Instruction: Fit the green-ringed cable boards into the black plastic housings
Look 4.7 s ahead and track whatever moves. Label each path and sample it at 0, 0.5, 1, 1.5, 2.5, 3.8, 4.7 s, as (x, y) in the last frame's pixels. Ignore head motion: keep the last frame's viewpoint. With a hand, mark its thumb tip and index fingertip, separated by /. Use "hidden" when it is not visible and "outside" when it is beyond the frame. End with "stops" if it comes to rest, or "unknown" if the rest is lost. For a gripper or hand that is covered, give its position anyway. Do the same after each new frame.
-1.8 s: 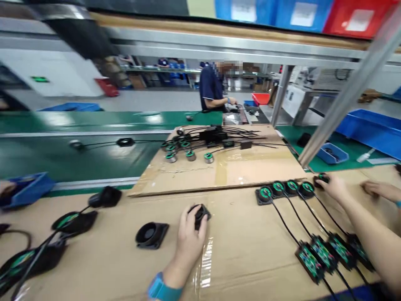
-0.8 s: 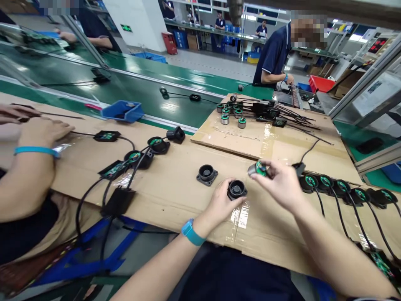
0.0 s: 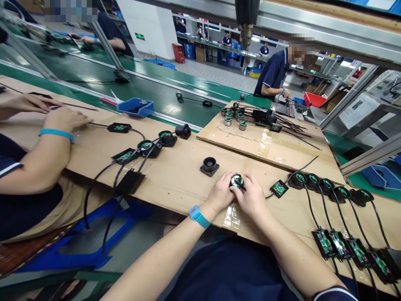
black plastic housing: (236, 183) (240, 176) (240, 178) (240, 180) (284, 177) stops
green-ringed cable board: (237, 181) (242, 174) (241, 176) (241, 178) (286, 175) stops
black plastic housing: (209, 166) (209, 166) (209, 166) (209, 166) (209, 166) (219, 174) (217, 175)
green-ringed cable board: hidden hidden hidden hidden (255, 126) (234, 189) (230, 183)
left hand: (234, 185)/(238, 176) (228, 187)/(225, 167) (233, 180)/(227, 168) (248, 187)/(246, 175) (246, 174)/(244, 155) (226, 178)/(221, 167) (223, 178)/(218, 167)

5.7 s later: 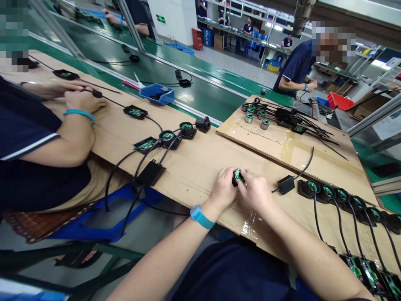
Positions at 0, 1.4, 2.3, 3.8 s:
black plastic housing: (237, 178) (197, 111) (206, 139) (206, 139)
green-ringed cable board: (239, 176) (205, 109) (206, 135) (206, 135)
black housing with cable board fitted: (203, 124) (203, 124) (200, 124) (183, 127)
black housing with cable board fitted: (169, 139) (169, 139) (168, 135) (154, 104)
right hand: (240, 178)/(239, 172) (194, 115)/(203, 104) (202, 127)/(197, 125) (142, 188)/(162, 177)

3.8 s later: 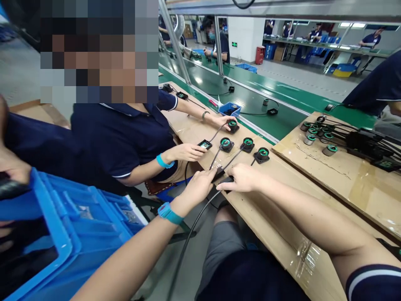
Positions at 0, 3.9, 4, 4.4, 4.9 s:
black plastic housing: hidden (263, 177) (283, 176) (288, 173) (288, 173)
black plastic housing: hidden hidden (209, 220) (270, 191) (269, 189)
black plastic housing: hidden hidden (203, 196) (266, 176) (265, 177)
green-ringed cable board: (330, 150) (330, 150) (330, 150) (331, 158) (332, 161)
right hand: (218, 191)/(228, 184) (264, 186)/(264, 182) (283, 185)/(284, 183) (332, 158)/(342, 157) (338, 167)/(338, 164)

